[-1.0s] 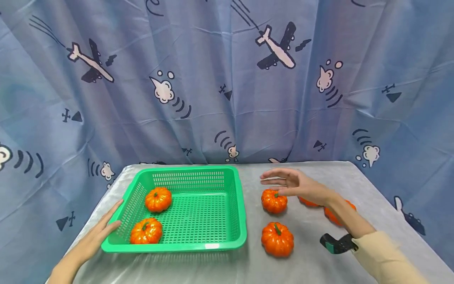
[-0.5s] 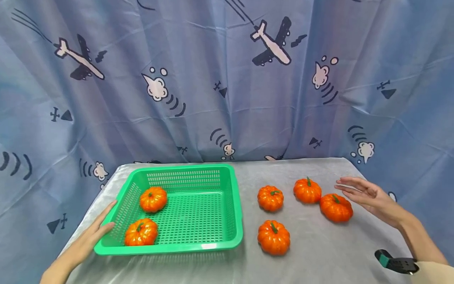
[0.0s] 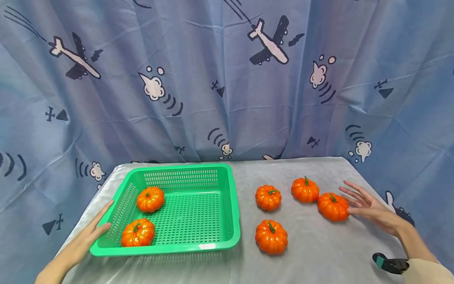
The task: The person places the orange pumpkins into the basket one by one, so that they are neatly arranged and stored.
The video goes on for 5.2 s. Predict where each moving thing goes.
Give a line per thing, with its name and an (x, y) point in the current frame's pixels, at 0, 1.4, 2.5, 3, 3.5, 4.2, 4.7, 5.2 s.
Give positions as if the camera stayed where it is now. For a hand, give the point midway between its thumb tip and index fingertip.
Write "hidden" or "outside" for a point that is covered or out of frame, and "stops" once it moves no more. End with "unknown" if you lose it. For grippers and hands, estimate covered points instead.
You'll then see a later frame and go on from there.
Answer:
orange pumpkin: (333, 207) (340, 199) (281, 161) (246, 147) (213, 142) (178, 146) (173, 180) (175, 195)
right hand: (351, 194) (340, 193) (282, 159) (247, 146) (215, 140) (186, 145) (180, 177) (181, 192)

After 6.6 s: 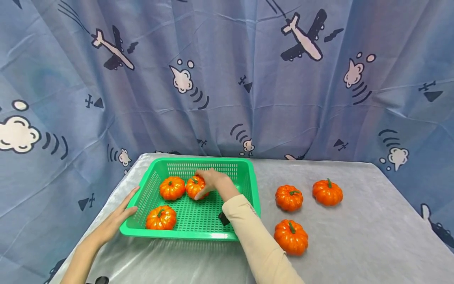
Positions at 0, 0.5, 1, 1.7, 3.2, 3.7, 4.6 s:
orange pumpkin: (292, 237) (292, 237) (292, 237) (292, 237) (292, 237) (284, 239) (286, 201)
right hand: (203, 187) (205, 183) (232, 182) (327, 217) (301, 235) (285, 238) (286, 202)

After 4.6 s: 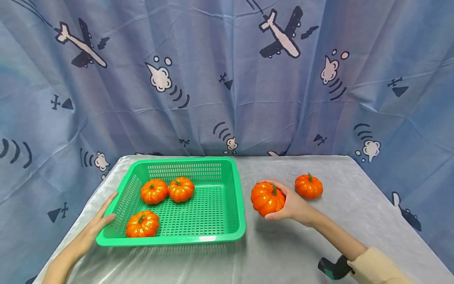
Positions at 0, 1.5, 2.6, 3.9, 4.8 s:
orange pumpkin: (267, 198) (186, 210) (183, 224) (174, 224) (174, 224)
right hand: (268, 199) (192, 210) (195, 221) (194, 215) (316, 179)

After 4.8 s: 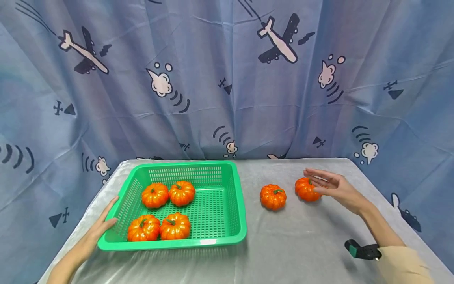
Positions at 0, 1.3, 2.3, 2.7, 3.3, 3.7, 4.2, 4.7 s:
orange pumpkin: (308, 189) (306, 188) (292, 165) (260, 162) (209, 169) (200, 177) (201, 183) (204, 188)
right hand: (316, 180) (313, 185) (297, 162) (265, 159) (215, 168) (205, 175) (206, 180) (210, 186)

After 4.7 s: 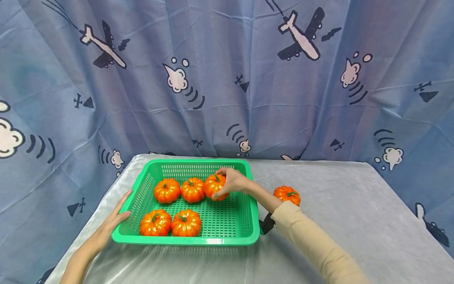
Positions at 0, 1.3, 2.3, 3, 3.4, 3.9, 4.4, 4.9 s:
orange pumpkin: (287, 197) (287, 197) (287, 197) (287, 197) (287, 197) (285, 199) (282, 175) (245, 167)
right hand: (222, 185) (222, 192) (236, 176) (309, 190) (306, 201) (287, 196) (282, 175) (246, 167)

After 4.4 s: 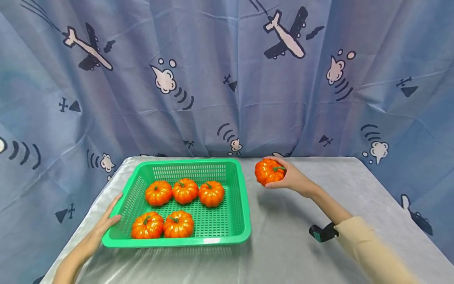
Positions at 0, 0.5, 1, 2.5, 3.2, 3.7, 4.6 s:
orange pumpkin: (270, 172) (232, 166) (206, 194) (207, 218) (209, 222) (208, 223) hidden
right hand: (271, 172) (235, 165) (209, 194) (211, 220) (215, 224) (216, 225) unknown

